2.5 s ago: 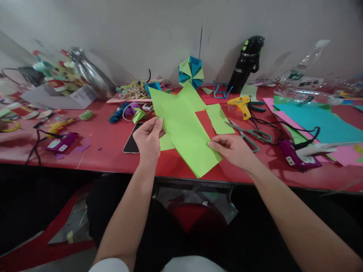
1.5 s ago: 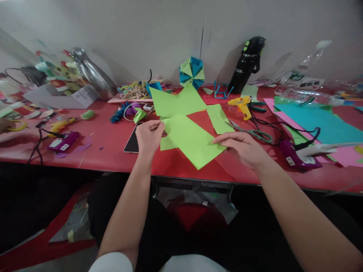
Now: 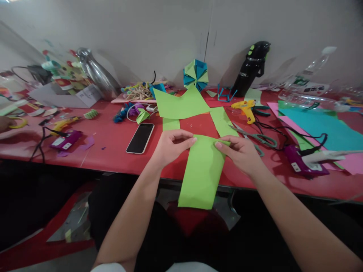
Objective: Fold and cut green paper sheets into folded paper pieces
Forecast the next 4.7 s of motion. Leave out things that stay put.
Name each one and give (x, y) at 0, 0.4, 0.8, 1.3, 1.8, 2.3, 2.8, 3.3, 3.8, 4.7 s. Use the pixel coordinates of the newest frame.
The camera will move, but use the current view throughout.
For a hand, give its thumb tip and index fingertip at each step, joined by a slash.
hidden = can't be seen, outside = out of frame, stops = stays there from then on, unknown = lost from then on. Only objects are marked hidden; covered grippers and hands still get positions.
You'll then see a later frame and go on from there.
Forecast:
rectangular green paper sheet: (202, 171) (202, 171) (202, 169) (204, 168) (203, 167) (216, 163) (203, 161) (197, 156) (197, 156) (199, 162)
left hand: (198, 141)/(195, 139) (198, 141)/(196, 140) (199, 140)/(197, 140) (198, 140)/(196, 141) (196, 138)/(193, 138) (196, 137)/(194, 138) (187, 135)/(188, 138) (180, 133)/(182, 137) (178, 136)/(180, 138) (202, 146)/(204, 136)
right hand: (215, 145)/(213, 144) (214, 146)/(212, 145) (215, 146)/(212, 144) (216, 143)/(213, 144) (222, 137)/(219, 139) (218, 137)/(220, 137) (200, 157)/(200, 142) (205, 169)/(201, 152) (208, 174)/(208, 158) (211, 177)/(210, 163)

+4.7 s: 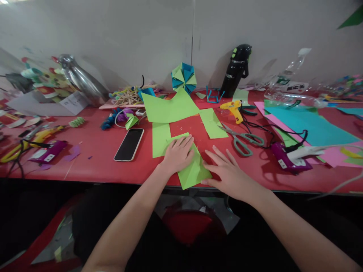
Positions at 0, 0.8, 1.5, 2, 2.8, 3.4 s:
rectangular green paper sheet: (190, 165) (191, 167) (191, 164) (185, 149) (194, 132) (192, 131)
left hand: (193, 149)/(195, 139) (200, 154)/(195, 138) (196, 149)/(194, 137) (171, 130)/(172, 134) (176, 142)/(172, 136) (171, 139)/(170, 138)
right hand: (202, 181)/(201, 166) (199, 180)/(200, 155) (204, 187)/(197, 164) (212, 167)/(204, 162) (212, 136)/(213, 130) (217, 132)/(219, 130)

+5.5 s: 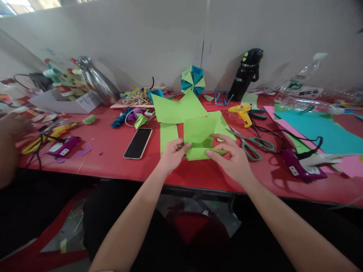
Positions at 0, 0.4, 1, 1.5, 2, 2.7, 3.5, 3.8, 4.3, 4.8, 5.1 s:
rectangular green paper sheet: (201, 138) (208, 141) (207, 139) (214, 132) (212, 136) (205, 142) (204, 143) (204, 143) (205, 142) (205, 149) (207, 155)
left hand: (194, 143)/(193, 146) (202, 152)/(201, 150) (200, 149)/(195, 142) (202, 152)/(197, 158) (200, 150)/(196, 141) (189, 138)/(191, 140) (191, 142)/(190, 144) (191, 141)/(190, 142) (194, 147)/(189, 143) (190, 146)/(189, 141) (187, 143)/(192, 144)
right hand: (207, 152)/(212, 155) (205, 152)/(216, 154) (213, 145)/(221, 135) (221, 139)/(235, 134) (217, 141)/(227, 134) (213, 145)/(226, 154) (211, 146)/(224, 154) (211, 146)/(223, 154) (212, 144)/(223, 153) (214, 148)/(213, 145) (217, 148)/(212, 144)

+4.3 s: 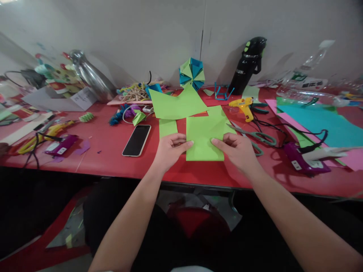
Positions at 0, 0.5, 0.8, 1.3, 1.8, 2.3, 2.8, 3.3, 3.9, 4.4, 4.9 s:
rectangular green paper sheet: (205, 138) (205, 145) (208, 151) (203, 143) (191, 142) (202, 149) (200, 153) (200, 154) (200, 157) (201, 157) (206, 148)
left hand: (194, 144)/(189, 140) (189, 142)/(189, 137) (187, 139)/(191, 140) (191, 134)/(190, 134) (196, 143)/(192, 134) (196, 150)/(205, 141) (196, 147)/(203, 142) (194, 145)/(199, 140) (190, 142)/(195, 140) (193, 144)/(198, 139) (187, 140)/(190, 133)
right hand: (212, 140)/(224, 149) (214, 144)/(213, 141) (218, 143)/(212, 140) (220, 147)/(209, 137) (203, 156)/(201, 145) (210, 151)/(208, 144) (211, 154)/(208, 145) (212, 153)/(209, 143) (211, 155)/(209, 144) (208, 155)/(208, 146) (221, 157)/(208, 137)

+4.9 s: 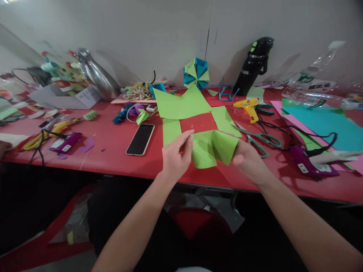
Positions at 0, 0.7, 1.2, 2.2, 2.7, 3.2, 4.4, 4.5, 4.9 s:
rectangular green paper sheet: (212, 148) (219, 151) (216, 154) (211, 154) (214, 147) (212, 151) stops
left hand: (193, 140)/(195, 133) (214, 152)/(213, 149) (211, 149)/(211, 156) (203, 146)/(207, 142) (209, 152)/(213, 140) (207, 150)/(208, 147) (205, 153)/(205, 148) (205, 152)/(205, 149) (203, 150)/(203, 149)
right hand: (228, 158)/(214, 137) (224, 144)/(218, 140) (221, 147)/(214, 142) (203, 164)/(205, 146) (219, 152)/(212, 145) (221, 153)/(220, 148) (224, 153)/(222, 148) (224, 154)/(222, 149) (222, 156)/(221, 152)

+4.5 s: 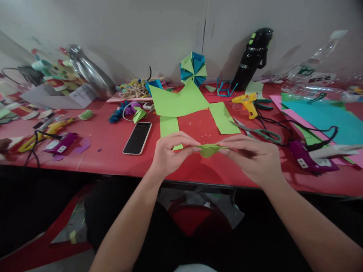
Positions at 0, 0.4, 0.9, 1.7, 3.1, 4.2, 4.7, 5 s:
rectangular green paper sheet: (208, 150) (208, 151) (208, 152) (209, 150) (214, 173) (213, 159) (218, 152) (216, 149)
left hand: (202, 150)/(202, 147) (200, 148)/(200, 147) (199, 148)/(199, 147) (219, 167)/(216, 140) (208, 156)/(210, 155) (201, 140)/(199, 143) (201, 139)/(198, 149) (199, 138)/(194, 146)
right hand: (222, 151)/(219, 146) (220, 153)/(219, 149) (220, 153)/(220, 151) (206, 163)/(202, 139) (210, 156)/(211, 158) (219, 142)/(219, 142) (226, 136)/(226, 136) (227, 135)/(227, 135)

